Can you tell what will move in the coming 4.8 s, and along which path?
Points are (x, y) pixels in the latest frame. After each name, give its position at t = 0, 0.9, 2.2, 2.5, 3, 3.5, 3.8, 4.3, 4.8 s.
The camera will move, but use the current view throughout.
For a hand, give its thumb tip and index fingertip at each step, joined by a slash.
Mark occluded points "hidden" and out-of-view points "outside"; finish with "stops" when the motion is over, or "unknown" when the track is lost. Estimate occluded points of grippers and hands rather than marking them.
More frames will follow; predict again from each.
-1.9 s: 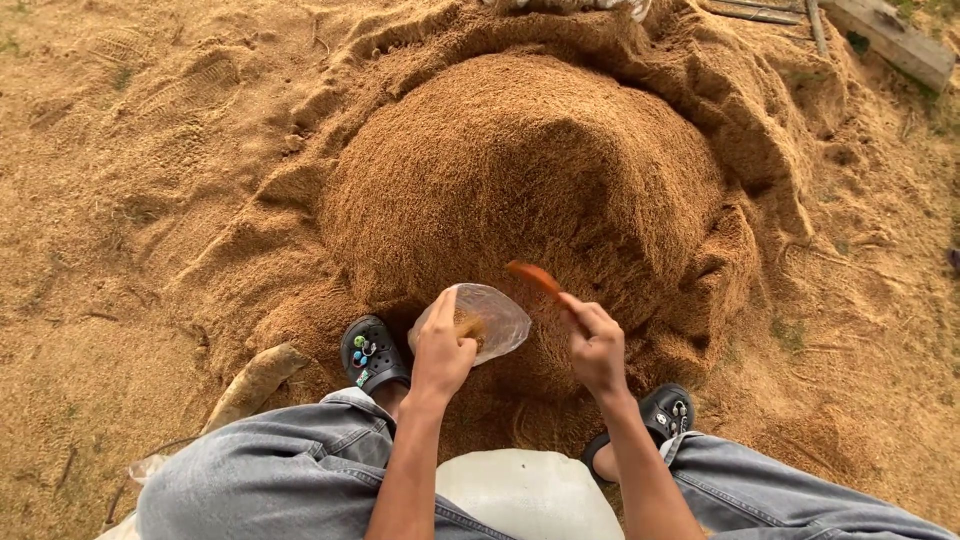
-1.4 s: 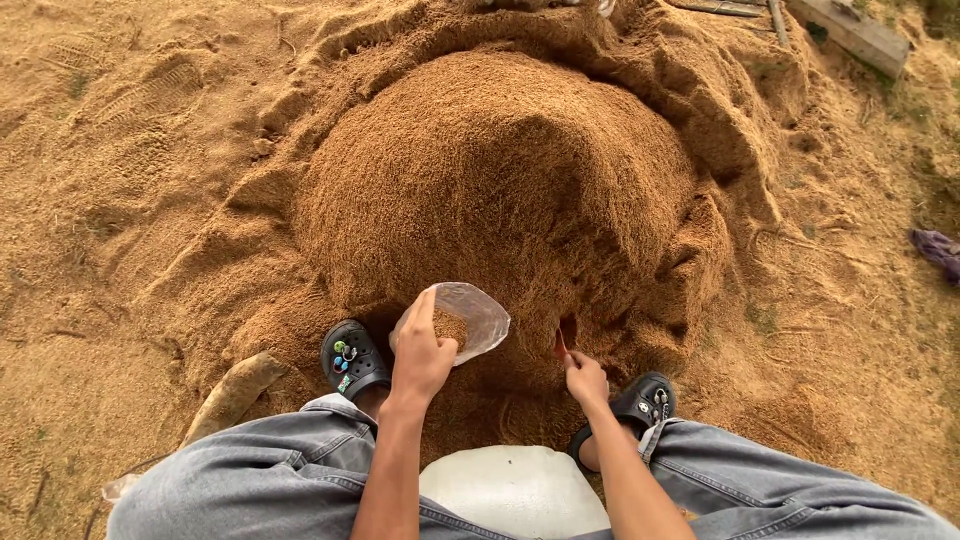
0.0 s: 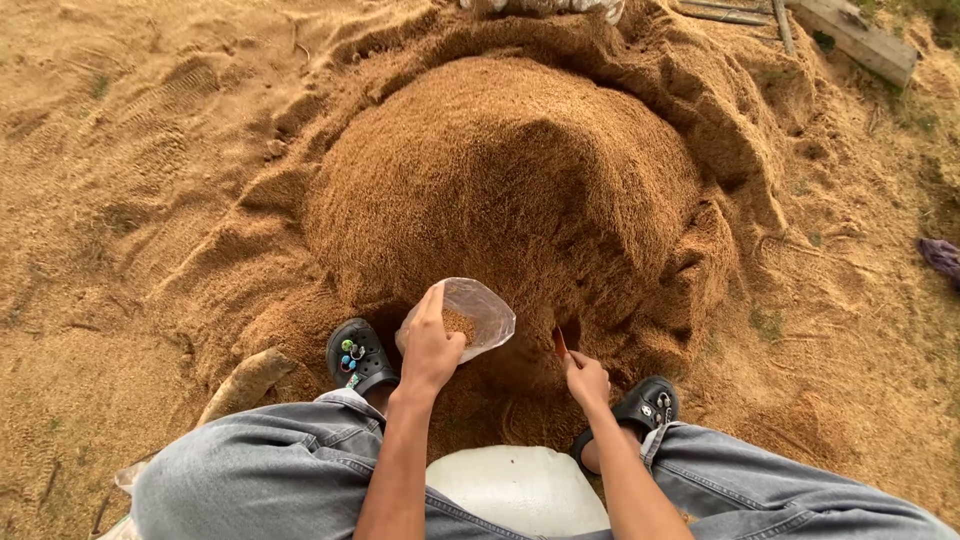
orange plastic rice paddle: (559, 343) (563, 270) (554, 264) (571, 342) (550, 296) (543, 267) (586, 336) (551, 313) (510, 269)
right hand: (568, 356)/(566, 355) (586, 303)/(582, 286) (578, 297)/(573, 285) (584, 361)/(588, 361) (571, 309)/(570, 316) (568, 294)/(564, 285) (600, 355)/(600, 353) (565, 316)/(570, 333) (541, 291)/(538, 281)

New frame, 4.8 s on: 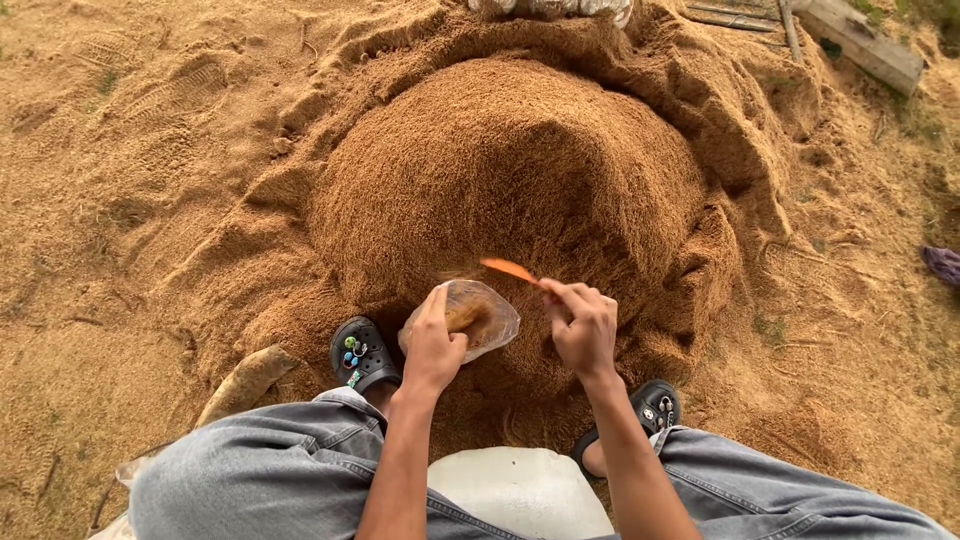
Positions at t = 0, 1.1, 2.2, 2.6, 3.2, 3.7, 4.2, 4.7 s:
orange plastic rice paddle: (516, 272) (565, 317) (569, 353) (562, 290) (591, 326) (563, 308) (543, 271) (560, 349)
right hand: (548, 295)/(544, 284) (579, 324)/(579, 333) (573, 365)/(575, 367) (582, 299)/(576, 316) (607, 351)/(607, 350) (580, 322)/(578, 336) (567, 297)/(559, 288) (566, 358)/(565, 359)

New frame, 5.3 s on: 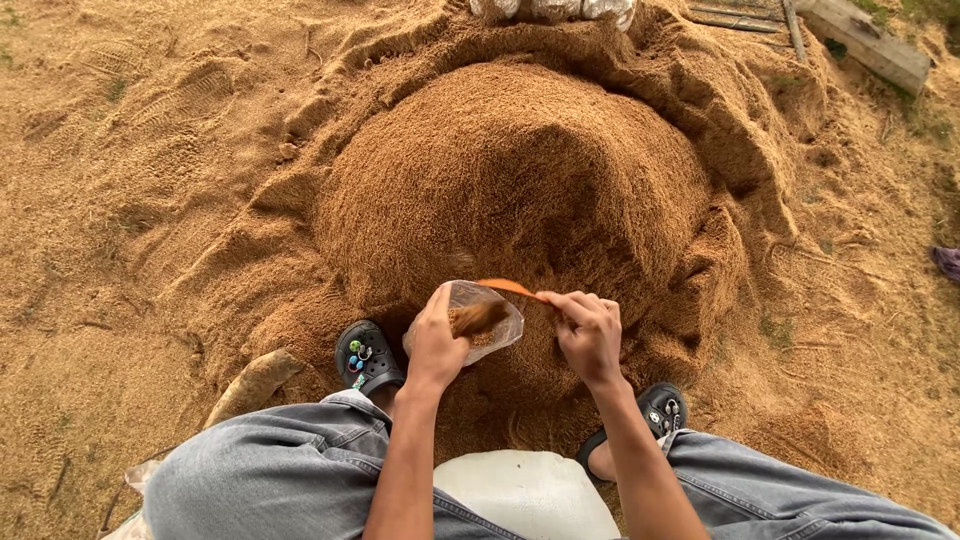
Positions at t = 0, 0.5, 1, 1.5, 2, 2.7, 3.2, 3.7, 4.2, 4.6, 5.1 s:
orange plastic rice paddle: (511, 288) (560, 361) (554, 296) (546, 269) (552, 357) (517, 285) (515, 358) (575, 346) (554, 291) (544, 252) (566, 146)
right hand: (549, 306)/(542, 296) (567, 376)/(568, 373) (572, 307)/(567, 320) (569, 296)/(563, 285) (562, 365)/(563, 365) (548, 301)/(542, 292) (529, 369)/(533, 370) (578, 369)/(580, 372) (567, 307)/(563, 316) (571, 294)/(564, 270) (594, 190)/(586, 170)

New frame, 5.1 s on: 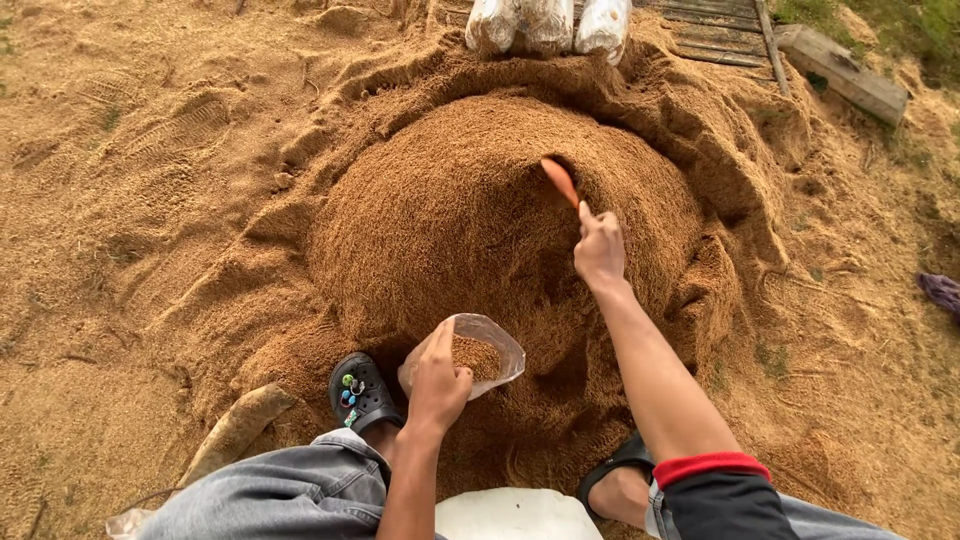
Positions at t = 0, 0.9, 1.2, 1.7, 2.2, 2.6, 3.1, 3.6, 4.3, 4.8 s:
clear plastic bag of sawdust: (477, 354) (478, 358) (478, 358) (481, 362) (486, 364) (474, 364) (472, 364) (436, 385) (446, 383) (462, 375)
orange plastic rice paddle: (562, 183) (549, 367) (567, 347) (501, 341) (586, 374) (547, 365) (500, 344) (466, 329) (498, 328) (579, 386)
left hand: (458, 375)/(452, 320) (457, 379)/(452, 324) (455, 377)/(454, 324) (451, 374)/(459, 329) (465, 376)/(471, 341) (447, 343)/(431, 331) (444, 359)/(424, 360) (382, 388)/(374, 395) (400, 392)/(394, 392) (419, 380)/(428, 370)
right hand: (592, 226)/(583, 206) (554, 380)/(556, 374) (586, 362)/(580, 366) (537, 365)/(535, 357) (599, 405)/(597, 401) (565, 380)/(566, 388) (534, 362)/(539, 359) (483, 365)/(488, 371) (506, 363)/(506, 367) (595, 414)/(590, 409)

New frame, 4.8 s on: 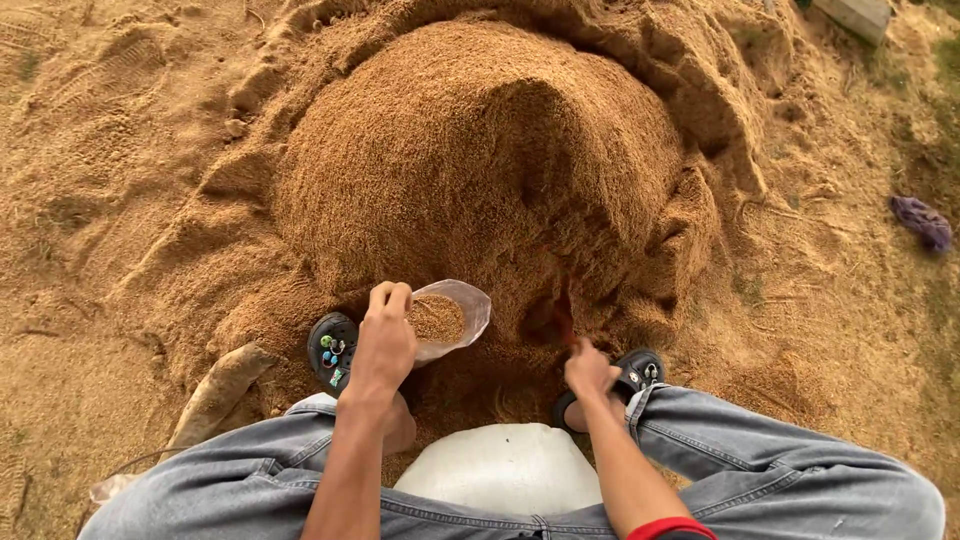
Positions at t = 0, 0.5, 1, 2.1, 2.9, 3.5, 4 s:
orange plastic rice paddle: (562, 324) (528, 283) (513, 266) (470, 294) (542, 327) (528, 285) (521, 249)
left hand: (401, 325)/(409, 314) (395, 335)/(411, 293) (396, 324)/(416, 290) (398, 336)/(409, 285) stops
right hand: (579, 349)/(574, 345) (546, 294)/(544, 306) (535, 295)/(528, 289) (493, 301)/(506, 301) (551, 341)/(549, 341) (546, 295)/(545, 309) (548, 285)/(543, 264)

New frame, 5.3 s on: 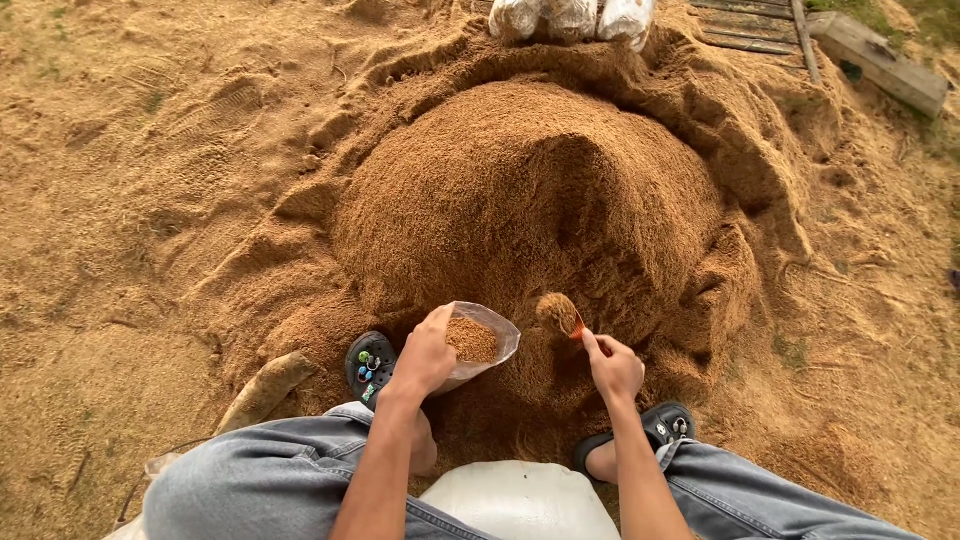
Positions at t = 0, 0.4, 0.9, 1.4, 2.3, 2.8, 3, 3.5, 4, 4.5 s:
orange plastic rice paddle: (569, 321) (496, 322) (577, 369) (549, 314) (556, 371) (549, 311) (522, 309) (603, 318) (585, 346) (550, 337)
right hand: (587, 328)/(591, 340) (533, 329)/(535, 324) (587, 391)/(587, 386) (567, 324)/(569, 334) (570, 387)/(570, 385) (569, 321)/(572, 333) (539, 318)/(541, 323) (611, 365)/(612, 341) (600, 371)/(599, 370) (566, 342)/(568, 355)

